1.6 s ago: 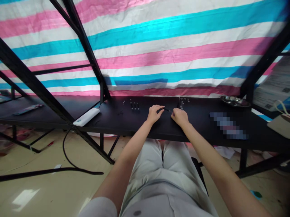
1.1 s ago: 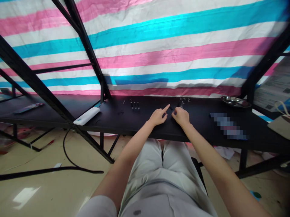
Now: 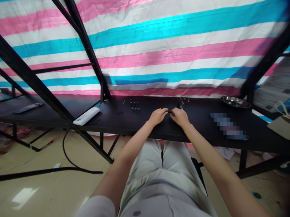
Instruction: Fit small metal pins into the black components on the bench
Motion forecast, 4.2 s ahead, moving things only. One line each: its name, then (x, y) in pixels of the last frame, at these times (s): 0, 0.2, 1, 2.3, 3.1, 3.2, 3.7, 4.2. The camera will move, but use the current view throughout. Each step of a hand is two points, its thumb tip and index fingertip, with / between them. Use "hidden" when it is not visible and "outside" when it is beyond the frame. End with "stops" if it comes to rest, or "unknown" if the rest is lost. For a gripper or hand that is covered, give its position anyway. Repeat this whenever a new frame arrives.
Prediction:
small black cylindrical component: (169, 112) (170, 111) (142, 103) (141, 104) stops
small black cylindrical component: hidden hidden hidden hidden (178, 105) (178, 105) (176, 106) (167, 109)
left hand: (167, 113)/(168, 111) (167, 113)/(169, 111) (143, 102)/(143, 102) (141, 104)/(142, 103) (174, 111)/(178, 102) (176, 110)/(178, 102) (175, 108)/(175, 108) (166, 110)/(166, 109)
right hand: (171, 114)/(172, 114) (172, 113)/(172, 114) (170, 114)/(170, 114) (171, 113)/(170, 114) (184, 113)/(186, 112) (184, 113)/(186, 112) (181, 112)/(185, 111) (180, 110)/(184, 109)

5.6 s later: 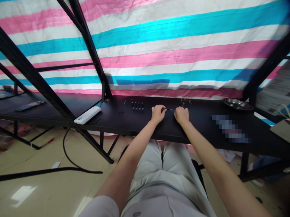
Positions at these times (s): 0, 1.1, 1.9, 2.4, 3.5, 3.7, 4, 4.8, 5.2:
small black cylindrical component: (168, 109) (168, 110) (170, 111) (170, 110) (147, 105) stops
left hand: (165, 110)/(165, 109) (165, 109)/(165, 109) (168, 112)/(168, 111) (168, 109)/(168, 109) (146, 104)/(146, 104) (145, 105)/(146, 104) (145, 105)/(146, 104) (166, 108)/(168, 104) (163, 111)/(166, 110)
right hand: (176, 112)/(176, 112) (175, 112)/(175, 112) (172, 112)/(172, 113) (170, 112)/(171, 112) (170, 112)/(169, 113) (170, 112)/(169, 113) (170, 112)/(169, 113) (183, 112)/(184, 112) (180, 110)/(184, 110)

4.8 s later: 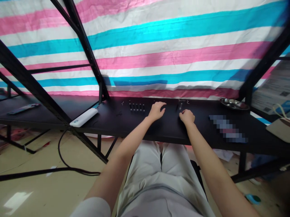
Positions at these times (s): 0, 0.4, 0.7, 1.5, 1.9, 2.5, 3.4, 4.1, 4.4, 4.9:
small black cylindrical component: hidden hidden hidden (163, 112) (163, 110) (163, 111) (169, 112) (147, 107) stops
left hand: (164, 109)/(166, 105) (160, 113)/(163, 111) (160, 113)/(164, 111) (163, 114)/(166, 109) (160, 110)/(161, 108) (162, 109)/(163, 108) (169, 113)/(170, 113) (146, 104)/(148, 104) stops
right hand: (181, 113)/(181, 113) (177, 111)/(182, 110) (175, 110)/(179, 109) (164, 116)/(166, 116) (164, 114)/(164, 115) (165, 114)/(165, 115) stops

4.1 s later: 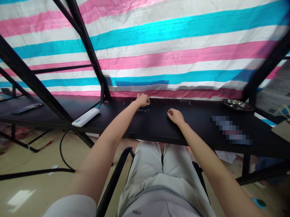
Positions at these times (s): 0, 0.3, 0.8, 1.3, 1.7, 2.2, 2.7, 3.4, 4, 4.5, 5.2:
left hand: (148, 104)/(149, 104) (147, 106)/(149, 106) (147, 106)/(148, 106) (148, 105)/(150, 106) (150, 106)/(150, 107) (156, 104)/(156, 101) (168, 116)/(166, 110) (167, 118)/(168, 114) (167, 119)/(168, 114) (167, 119)/(168, 115) (153, 110)/(149, 101)
right hand: (168, 114)/(168, 113) (169, 113)/(168, 113) (169, 113)/(168, 114) (169, 114)/(168, 113) (169, 114)/(168, 114) (170, 113)/(169, 113) (175, 111)/(178, 108) (174, 113)/(177, 110) unknown

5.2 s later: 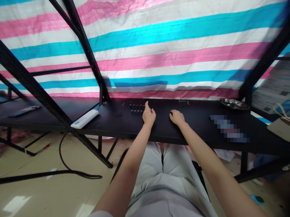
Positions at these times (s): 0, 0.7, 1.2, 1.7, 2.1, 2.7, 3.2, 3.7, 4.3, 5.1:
small black cylindrical component: (149, 107) (149, 108) (162, 110) (163, 110) (163, 111) (163, 111) (164, 111) (182, 106) stops
left hand: (152, 110)/(148, 102) (150, 109)/(151, 107) (159, 112)/(162, 109) (161, 112)/(162, 109) (160, 112)/(161, 110) (161, 113)/(162, 111) stops
right hand: (171, 114)/(170, 113) (171, 114)/(170, 113) (165, 113)/(163, 110) (166, 112)/(165, 111) (166, 112)/(165, 111) (165, 112)/(164, 111) (166, 113)/(166, 114) (180, 108)/(182, 108) (181, 109)/(182, 110) (183, 110)/(183, 109)

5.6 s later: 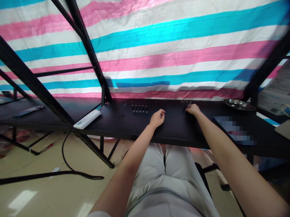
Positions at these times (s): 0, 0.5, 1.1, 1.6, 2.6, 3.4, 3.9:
small black cylindrical component: (146, 108) (146, 108) (146, 108) (153, 108) (169, 111) stops
left hand: (163, 116)/(165, 113) (163, 116)/(165, 113) (147, 109)/(151, 104) (151, 106)/(153, 108) (169, 112)/(167, 112) (166, 109)/(166, 113) (164, 108)/(164, 113)
right hand: (186, 111)/(186, 110) (186, 113)/(188, 113) (169, 116)/(169, 117) (169, 116)/(168, 116) (174, 110)/(171, 109) (173, 111)/(170, 109) (173, 111)/(169, 110)

